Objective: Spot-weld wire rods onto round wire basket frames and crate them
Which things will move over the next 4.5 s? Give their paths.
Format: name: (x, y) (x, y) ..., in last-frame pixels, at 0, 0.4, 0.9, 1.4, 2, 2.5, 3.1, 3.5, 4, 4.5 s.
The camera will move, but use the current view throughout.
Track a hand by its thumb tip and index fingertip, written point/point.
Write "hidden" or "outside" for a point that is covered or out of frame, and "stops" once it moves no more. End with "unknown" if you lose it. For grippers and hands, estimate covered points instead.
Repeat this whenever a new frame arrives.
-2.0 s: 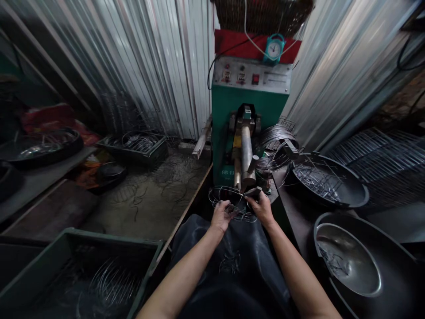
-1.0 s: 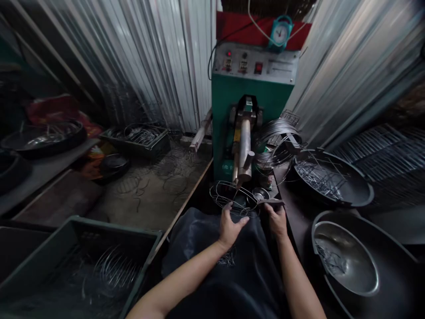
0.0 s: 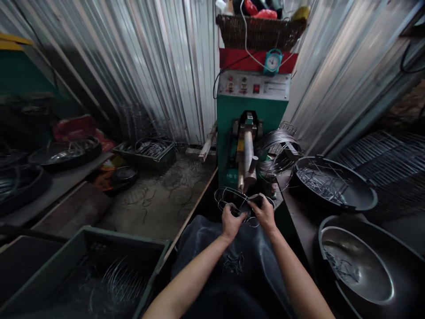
left hand: (245, 212)/(236, 208) (245, 206)/(236, 204) (243, 208)/(233, 205) (232, 203)/(225, 204) (230, 197)/(225, 201) (241, 212)/(231, 206) (243, 209)/(235, 206) (234, 206)/(227, 205) (233, 201)/(228, 204) (244, 206)/(234, 204)
right hand: (249, 201)/(250, 200) (247, 195)/(249, 193) (259, 201)/(260, 196) (252, 204)/(252, 201) (246, 195)/(247, 191) (268, 208)/(268, 204) (264, 214)/(264, 212) (251, 203)/(252, 200) (249, 196)/(250, 195) (249, 196)/(250, 194)

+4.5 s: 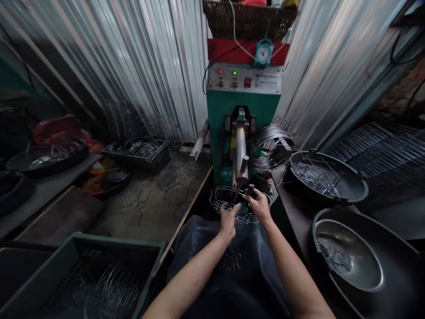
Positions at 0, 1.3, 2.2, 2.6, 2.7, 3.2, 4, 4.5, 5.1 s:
left hand: (239, 203)/(229, 202) (222, 200)/(225, 209) (223, 199)/(223, 205) stops

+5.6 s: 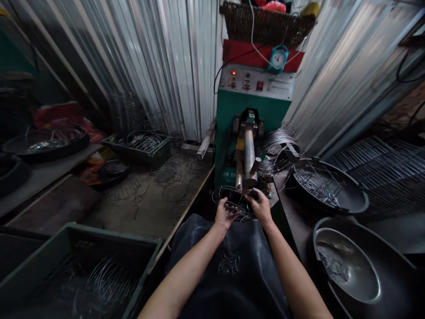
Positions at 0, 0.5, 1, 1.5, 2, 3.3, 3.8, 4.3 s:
round wire basket frame: (236, 203) (237, 203) (240, 207) (246, 215) (240, 215) (235, 205) (234, 202) (238, 205)
left hand: (226, 198)/(226, 205) (249, 220)/(238, 212) (254, 220)/(248, 217) (251, 226)/(245, 224) (242, 223)/(237, 222) (243, 215)/(239, 212) (243, 210)/(239, 209) (245, 208)/(241, 208)
right hand: (245, 195)/(246, 194) (269, 206)/(269, 204) (264, 213)/(263, 210) (257, 217)/(256, 211) (247, 212)/(246, 206) (247, 205)/(247, 202) (247, 200)/(250, 196) (249, 196)/(252, 194)

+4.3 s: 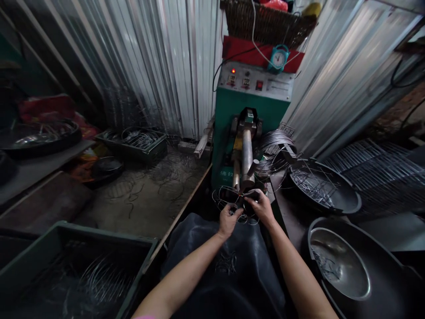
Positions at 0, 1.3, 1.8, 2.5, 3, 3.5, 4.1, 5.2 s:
round wire basket frame: (236, 205) (231, 204) (229, 219) (227, 235) (223, 240) (227, 233) (237, 209) (239, 209)
left hand: (242, 209)/(238, 208) (223, 202)/(220, 204) (222, 216)/(221, 209) (226, 232)/(224, 232) (222, 254)/(215, 247) (223, 228)/(223, 227) (228, 210)/(236, 198) (227, 201)/(237, 192)
right hand: (246, 197)/(249, 194) (248, 206)/(245, 200) (248, 217)/(243, 211) (243, 232)/(238, 226) (239, 242)/(234, 239) (242, 233)/(239, 228) (247, 205)/(247, 203) (246, 203)/(248, 205)

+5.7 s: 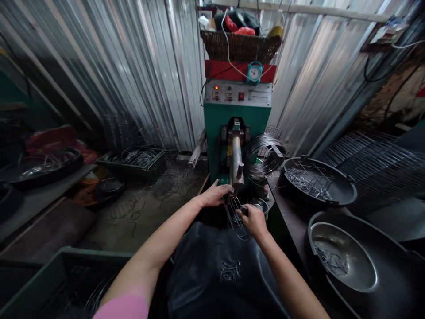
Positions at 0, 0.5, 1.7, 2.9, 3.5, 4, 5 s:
round wire basket frame: (236, 214) (237, 213) (237, 213) (222, 215) (189, 222) (191, 225) (209, 241)
left hand: (228, 198)/(233, 192) (214, 212)/(213, 204) (231, 231)/(246, 233) (217, 231)/(222, 233) (182, 241)/(181, 246) (182, 244)/(181, 248) (201, 252)/(191, 250)
right hand: (239, 210)/(241, 210) outside (246, 269)/(243, 268) (241, 268)/(240, 265) (238, 272)/(239, 265) (238, 277)/(239, 269) (250, 284)/(247, 284)

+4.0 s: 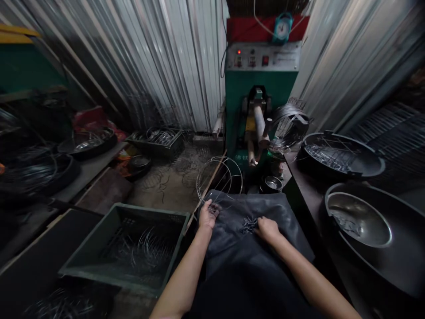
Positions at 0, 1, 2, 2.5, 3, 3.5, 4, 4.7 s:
round wire basket frame: (220, 183) (236, 195) (243, 197) (249, 188) (246, 180) (247, 176) (246, 179) (247, 174)
handful of short wire rods: hidden (265, 230) (277, 221) (284, 224) (284, 226) (283, 221) (282, 220) (277, 221)
left hand: (211, 200)/(210, 203) (227, 206)/(218, 205) (228, 206)/(218, 199) (228, 197)/(221, 184) (229, 190)/(223, 178) (228, 187)/(224, 180) (225, 185)/(221, 182) (229, 175)/(222, 175)
right hand: (258, 228)/(259, 224) (268, 234)/(265, 235) (277, 224)/(277, 225) (280, 223)/(280, 224) (281, 225)/(280, 224) (282, 221)/(280, 222) (278, 220)/(278, 219) (274, 222)/(273, 223)

